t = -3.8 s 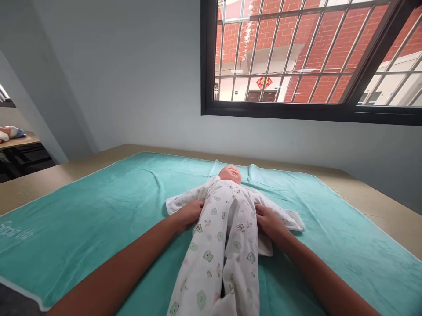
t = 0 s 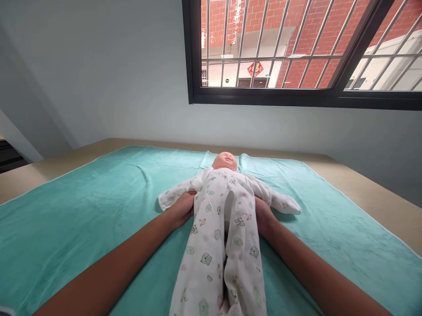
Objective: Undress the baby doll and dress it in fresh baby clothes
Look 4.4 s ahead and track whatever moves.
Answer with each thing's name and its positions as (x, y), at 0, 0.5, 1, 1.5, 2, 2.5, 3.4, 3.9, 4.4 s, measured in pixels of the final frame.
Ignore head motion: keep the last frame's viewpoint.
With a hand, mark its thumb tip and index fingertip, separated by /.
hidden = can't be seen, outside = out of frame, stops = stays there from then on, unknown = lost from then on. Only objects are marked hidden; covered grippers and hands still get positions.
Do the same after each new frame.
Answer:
right hand: (243, 193)/(240, 194) (242, 197)/(241, 196) (239, 201)/(239, 196) stops

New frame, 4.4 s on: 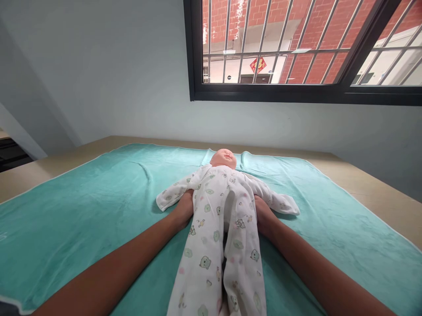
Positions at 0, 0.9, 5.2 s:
left hand: (206, 191)/(210, 193) (205, 191)/(207, 194) (180, 251)/(184, 256)
right hand: (237, 202)/(236, 196) (245, 197)/(242, 191) (266, 215)/(273, 229)

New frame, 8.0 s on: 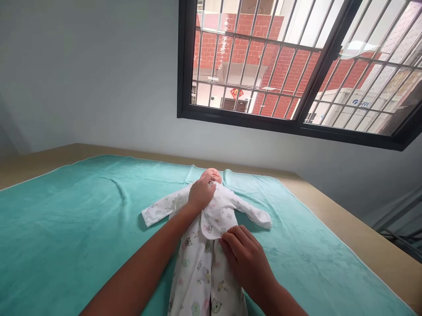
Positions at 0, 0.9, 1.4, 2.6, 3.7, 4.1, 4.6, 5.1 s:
left hand: (213, 184)/(217, 182) (212, 185)/(216, 183) (212, 185)/(216, 182) (173, 210)/(173, 212) (193, 225)/(202, 215) (193, 227)/(196, 227) (192, 239)/(191, 240) (183, 218)/(174, 226)
right hand: (227, 242)/(222, 248) (243, 256)/(237, 257) (241, 272)/(245, 282) (215, 194)/(216, 205) (209, 172)/(212, 182) outside/(155, 314) unknown

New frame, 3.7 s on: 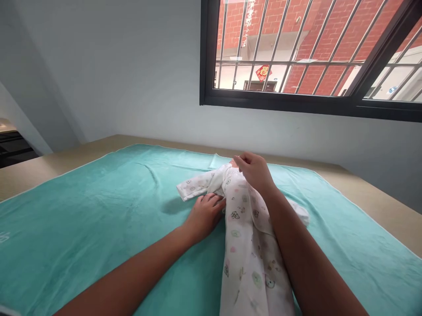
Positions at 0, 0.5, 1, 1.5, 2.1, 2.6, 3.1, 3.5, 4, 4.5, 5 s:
white printed baby shirt: (241, 193) (241, 195) (239, 197) (238, 198) (232, 194) (235, 194) (243, 202) (240, 198) (237, 201) stops
left hand: (219, 212)/(228, 203) (219, 214)/(222, 215) (219, 226)/(218, 226) (210, 205)/(200, 211) (201, 200)/(191, 203) (229, 191)/(226, 189) (245, 170)/(241, 178) (242, 168)/(239, 171) (240, 165)/(238, 170) (240, 170)/(239, 174) (242, 166)/(241, 171)
right hand: (237, 160)/(240, 170) (182, 296)/(190, 289) unknown

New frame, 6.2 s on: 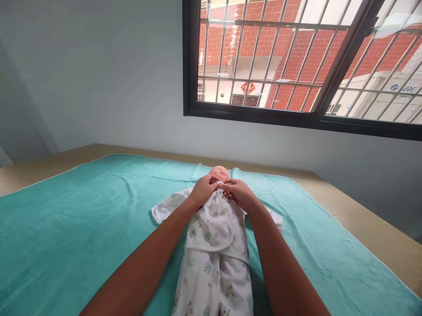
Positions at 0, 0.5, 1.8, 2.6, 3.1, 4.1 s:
left hand: (222, 183)/(221, 183) (221, 184)/(218, 178) (218, 189)/(214, 194) (220, 189)/(217, 194) (222, 189)/(218, 196) (220, 191)/(215, 185)
right hand: (220, 185)/(222, 185) (217, 188)/(218, 185) (224, 189)/(227, 196) (222, 188)/(227, 195) (221, 195)/(223, 196) (220, 197)/(223, 195)

